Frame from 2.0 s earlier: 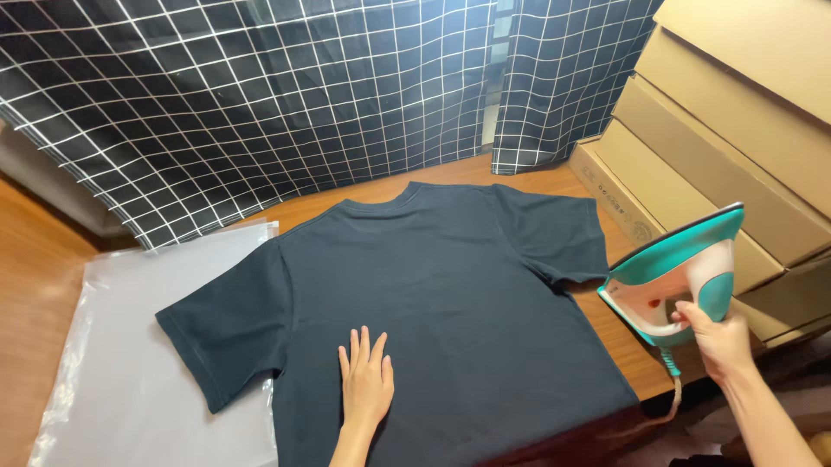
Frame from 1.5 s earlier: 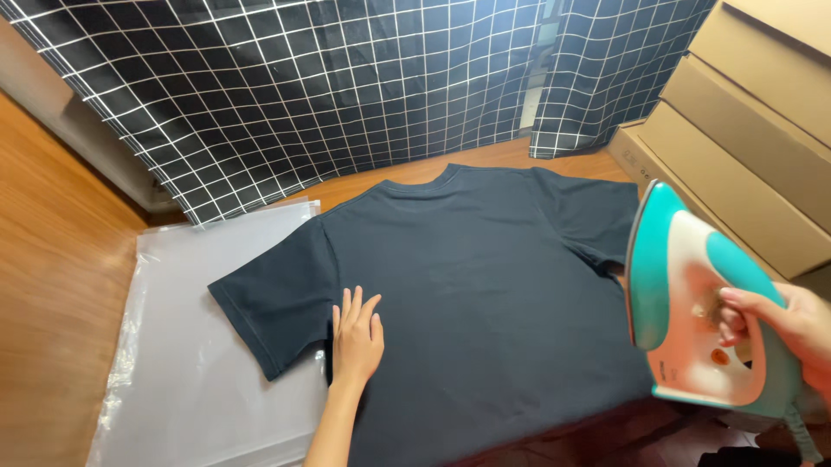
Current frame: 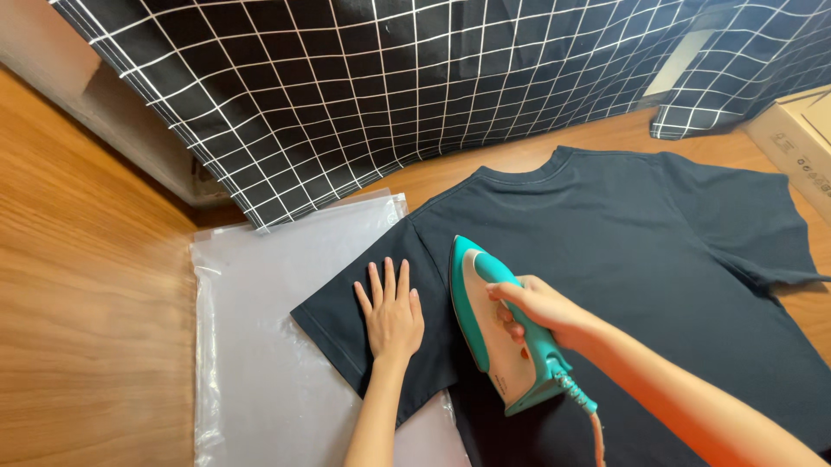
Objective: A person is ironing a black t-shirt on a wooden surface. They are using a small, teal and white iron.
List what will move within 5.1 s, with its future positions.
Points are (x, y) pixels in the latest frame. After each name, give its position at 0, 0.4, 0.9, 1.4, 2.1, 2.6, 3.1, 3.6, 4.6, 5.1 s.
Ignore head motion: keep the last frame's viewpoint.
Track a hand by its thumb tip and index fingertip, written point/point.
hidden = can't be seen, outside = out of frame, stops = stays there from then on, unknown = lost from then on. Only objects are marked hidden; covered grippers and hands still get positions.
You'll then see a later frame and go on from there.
teal and white iron: (504, 327) (491, 268) (509, 332) (510, 376) (496, 273) (531, 360) (541, 398) (619, 346) (511, 287) (522, 274)
right hand: (488, 296)/(494, 310) (476, 242)/(479, 248) (491, 291)/(492, 302) (491, 337)/(511, 370) (476, 243)/(476, 253) (510, 317)/(522, 344) (520, 362)/(546, 392) (609, 315)/(617, 331) (492, 255)/(495, 267) (503, 234)/(511, 250)

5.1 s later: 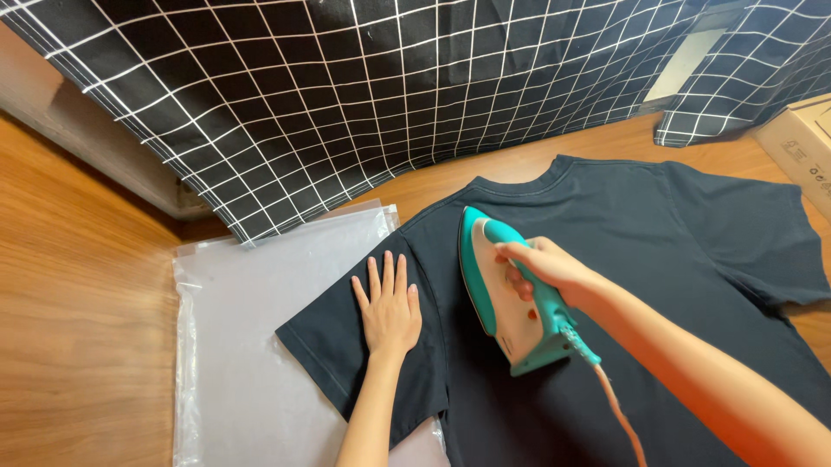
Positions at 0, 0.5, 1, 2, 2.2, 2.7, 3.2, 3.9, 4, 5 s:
teal and white iron: (514, 293) (515, 309) (554, 277) (585, 272) (556, 297) (496, 290) (503, 286) (524, 323) (535, 350) (516, 449)
right hand: (495, 251)/(503, 267) (493, 268)/(502, 283) (537, 245)/(543, 260) (579, 223)/(578, 239) (537, 258)/(542, 273) (476, 253)/(480, 266) (485, 243)/(489, 259) (504, 276)/(507, 296) (516, 301)/(518, 322) (508, 397)/(518, 433)

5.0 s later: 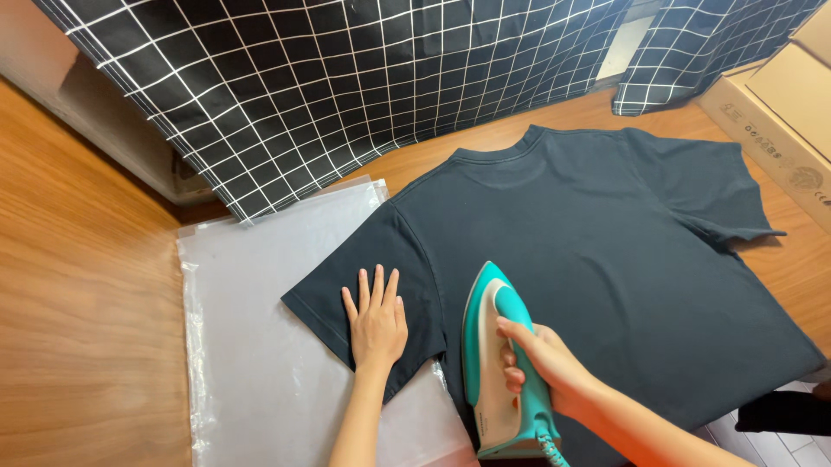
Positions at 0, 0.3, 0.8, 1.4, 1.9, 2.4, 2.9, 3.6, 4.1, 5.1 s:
teal and white iron: (506, 363) (502, 359) (614, 333) (584, 321) (687, 284) (596, 263) (664, 220) (630, 179) (656, 216) (642, 221)
left hand: (399, 299)/(395, 270) (399, 300)/(395, 270) (396, 297)/(391, 271) (499, 275)/(483, 250) (510, 278)/(496, 255) (504, 264)/(481, 241) (507, 262)/(482, 241) (502, 253)/(478, 233) (503, 250)/(492, 220) (502, 250)/(491, 219)
right hand: (496, 320)/(507, 349) (481, 318)/(507, 347) (607, 286)/(603, 302) (561, 291)/(574, 306) (672, 244)/(673, 261) (571, 242)/(584, 253) (649, 178)/(647, 194) (611, 137)/(611, 154) (636, 190)/(644, 210) (631, 181)/(632, 198)

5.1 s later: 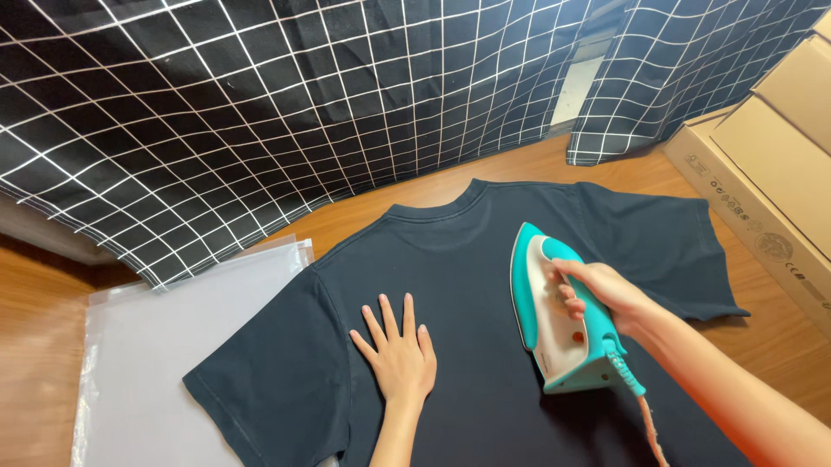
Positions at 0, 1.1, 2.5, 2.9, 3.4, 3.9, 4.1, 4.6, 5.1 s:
teal and white iron: (562, 311) (571, 268) (378, 327) (409, 356) (408, 397) (401, 466) (371, 466) (455, 466) (581, 437)
left hand: (420, 328)/(407, 294) (422, 329)/(408, 295) (309, 334)/(300, 306) (309, 358)/(304, 330) (311, 368)/(306, 339) (307, 372)/(304, 342) (306, 371)/(304, 342) (307, 373)/(306, 343) (314, 357)/(301, 332)
right hand: (551, 264)/(553, 283) (573, 210)/(573, 227) (345, 299)/(368, 312) (385, 316)/(398, 335) (373, 360)/(395, 375) (389, 424)/(407, 465) (345, 420)/(367, 448) (435, 420)/(457, 463) (572, 389)/(592, 420)

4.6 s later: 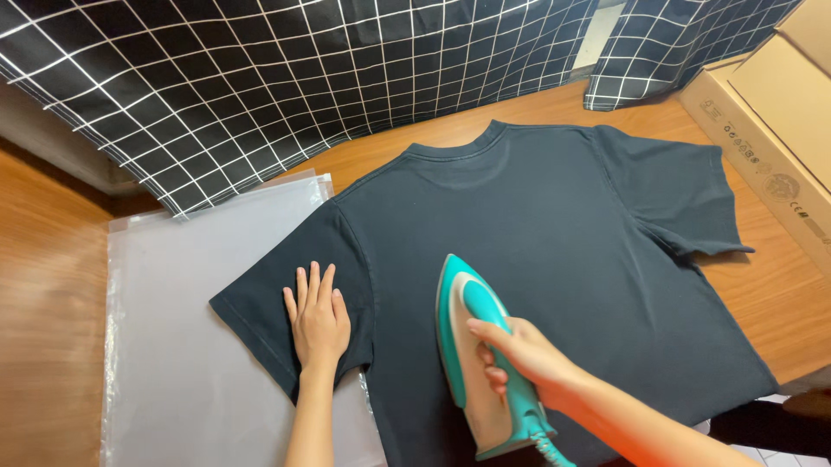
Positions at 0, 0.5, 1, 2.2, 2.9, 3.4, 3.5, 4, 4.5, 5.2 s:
teal and white iron: (487, 359) (601, 339) (491, 301) (565, 332) (682, 310) (692, 286) (676, 293) (640, 236) (602, 205) (573, 249)
left hand: (334, 293)/(331, 266) (341, 278)/(327, 254) (416, 282)/(407, 255) (442, 292)/(422, 260) (446, 295)/(424, 261) (446, 293)/(426, 260) (445, 293)/(427, 258) (478, 263)/(470, 230) (497, 248)/(495, 217) (389, 249)/(379, 223)
right hand: (467, 321)/(489, 356) (594, 298)/(613, 324) (463, 270)/(472, 281) (543, 293)/(565, 315) (670, 261)/(667, 285) (674, 239)/(677, 261) (659, 246)/(670, 267) (627, 186)/(626, 206) (586, 159)/(586, 176) (559, 206)/(564, 222)

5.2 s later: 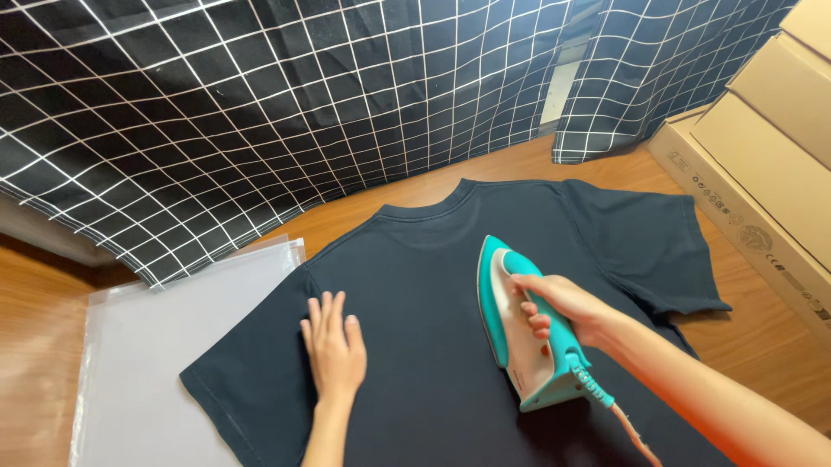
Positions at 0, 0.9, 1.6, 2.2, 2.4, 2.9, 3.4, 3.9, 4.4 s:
teal and white iron: (527, 324) (365, 353) (348, 328) (414, 383) (380, 414) (381, 425) (539, 395) (663, 370) (598, 319)
left hand: (349, 321)/(341, 294) (290, 350)/(281, 321) (290, 349)/(281, 321) (288, 349)/(280, 323) (287, 349)/(274, 321) (292, 340)/(275, 315) (418, 353)/(407, 321) stops
right hand: (511, 279)/(517, 296) (336, 314)/(351, 331) (325, 302)/(336, 310) (396, 336)/(406, 351) (368, 365)/(377, 390) (354, 379)/(369, 399) (523, 354)/(526, 369) (646, 321)/(643, 340) (582, 269)/(582, 286)

